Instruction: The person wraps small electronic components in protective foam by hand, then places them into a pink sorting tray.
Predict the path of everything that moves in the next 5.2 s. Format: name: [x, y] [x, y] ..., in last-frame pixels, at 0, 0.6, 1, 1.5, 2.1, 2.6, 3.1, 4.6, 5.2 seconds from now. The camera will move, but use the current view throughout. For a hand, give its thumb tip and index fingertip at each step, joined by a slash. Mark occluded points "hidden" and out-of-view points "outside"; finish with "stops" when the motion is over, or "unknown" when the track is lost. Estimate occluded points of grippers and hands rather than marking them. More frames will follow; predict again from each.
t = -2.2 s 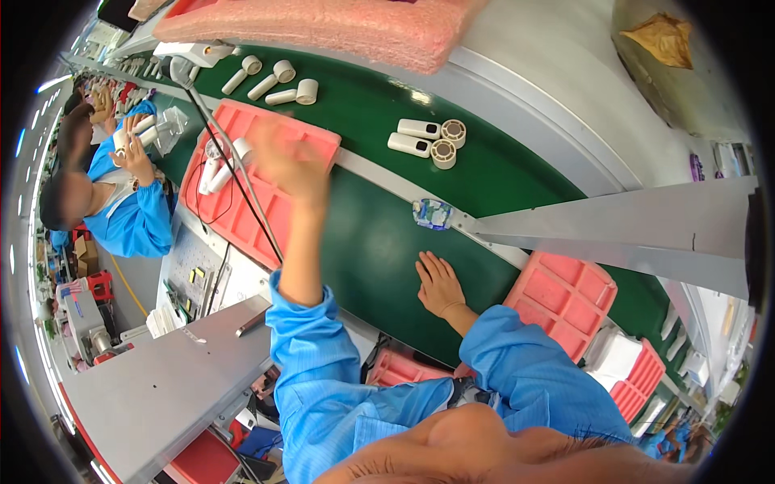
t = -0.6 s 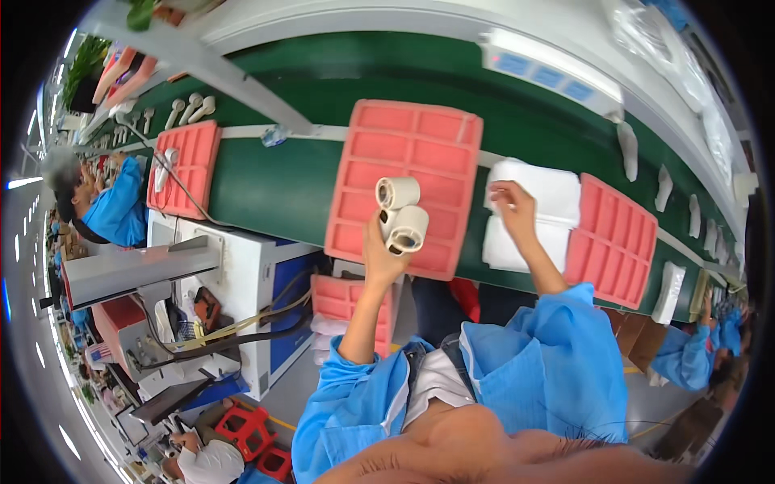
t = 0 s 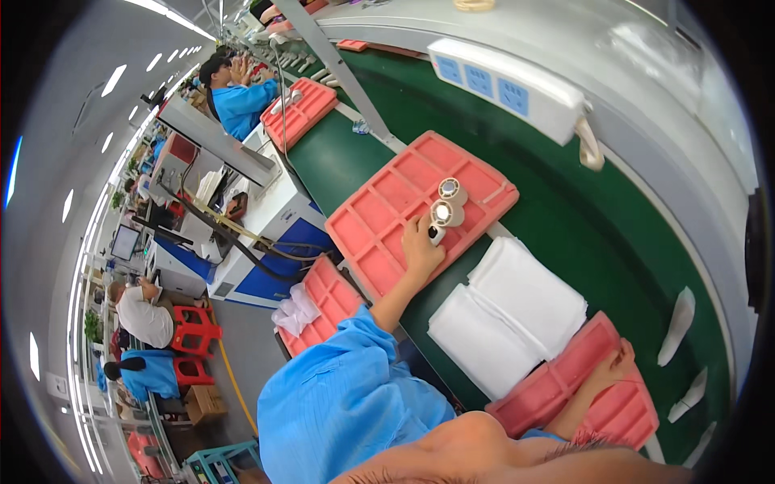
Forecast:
white handheld fan: [442, 221] [436, 201] [438, 201] [421, 200] [491, 247] [473, 198] [475, 214] [619, 266] [632, 314]
white handheld fan: [451, 195] [451, 193] [455, 193] [450, 198] [452, 222] stops
left hand: [438, 243]/[430, 214] [441, 223]/[430, 208] [445, 221]/[433, 205] [435, 213]/[422, 199] [518, 249]/[516, 238] [498, 212]/[497, 195] [493, 216]/[495, 210] [559, 321]/[562, 311] [567, 294]/[567, 289]
right hand: [618, 350]/[624, 342] [620, 323]/[622, 319] [620, 324]/[620, 321] [620, 321]/[621, 318] [612, 338]/[612, 334] [609, 335]/[609, 331] [607, 333]/[607, 330] [605, 290]/[633, 279] [643, 337]/[660, 314]

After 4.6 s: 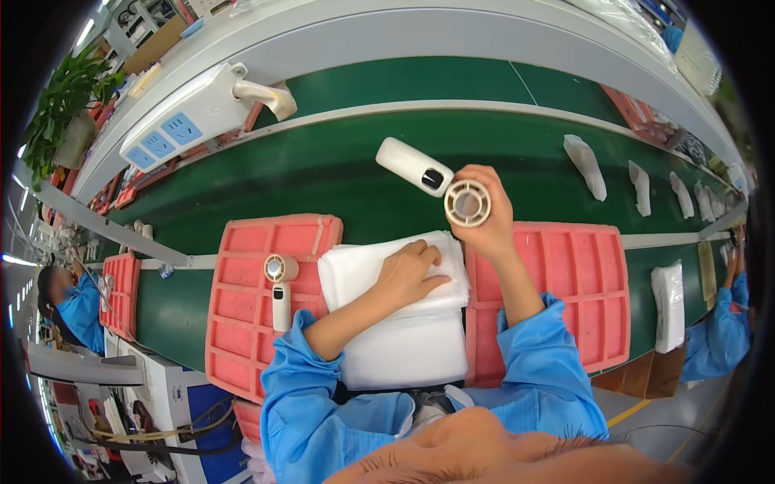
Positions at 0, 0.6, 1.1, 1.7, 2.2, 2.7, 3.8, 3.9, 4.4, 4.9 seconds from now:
white handheld fan: [436, 180] [493, 201] [423, 233] [434, 219] [387, 249] [396, 225] [522, 197] stops
white handheld fan: [281, 292] [281, 292] [281, 292] [281, 292] [281, 292] [281, 292] [376, 245] [404, 249] [414, 227] [428, 188]
white foam sleeve: [390, 273] [403, 266] [386, 231] [430, 216] [388, 247] [396, 222] [526, 194] stops
white foam sleeve: hidden hidden hidden hidden hidden hidden hidden hidden [399, 285] [389, 270]
left hand: [440, 273]/[432, 264] [421, 248]/[417, 244] [375, 225]/[381, 218] [427, 271]/[442, 257] [401, 275]/[397, 240] [406, 249]/[390, 238] [390, 263]/[363, 203] [406, 260]/[390, 216] [406, 242]/[379, 223] [433, 267]/[427, 258]
right hand: [447, 211]/[460, 176] [521, 205]/[517, 171] [423, 253]/[417, 205] [420, 231]/[432, 186] [406, 259]/[411, 214] [419, 243]/[424, 214] [402, 286]/[398, 200] [401, 284]/[400, 205] [421, 248]/[427, 191] [467, 173]/[449, 177]

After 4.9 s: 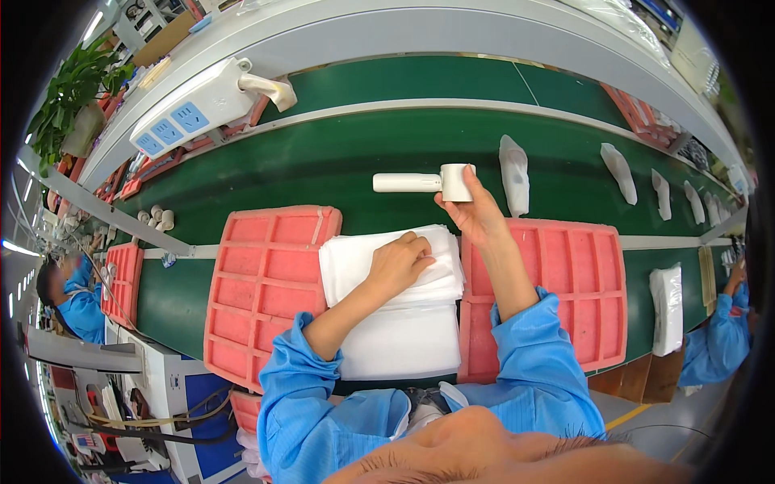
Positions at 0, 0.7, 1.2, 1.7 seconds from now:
white handheld fan: [426, 183] [438, 227] [397, 225] [418, 211]
white foam sleeve: [387, 264] [398, 231] [391, 204] [410, 209]
left hand: [431, 262]/[425, 253] [376, 225]/[379, 225] [395, 243]/[391, 231] [405, 252]/[415, 235]
right hand: [465, 170]/[448, 174] [461, 246]/[454, 198] [413, 243]/[398, 191] [417, 229]/[433, 184]

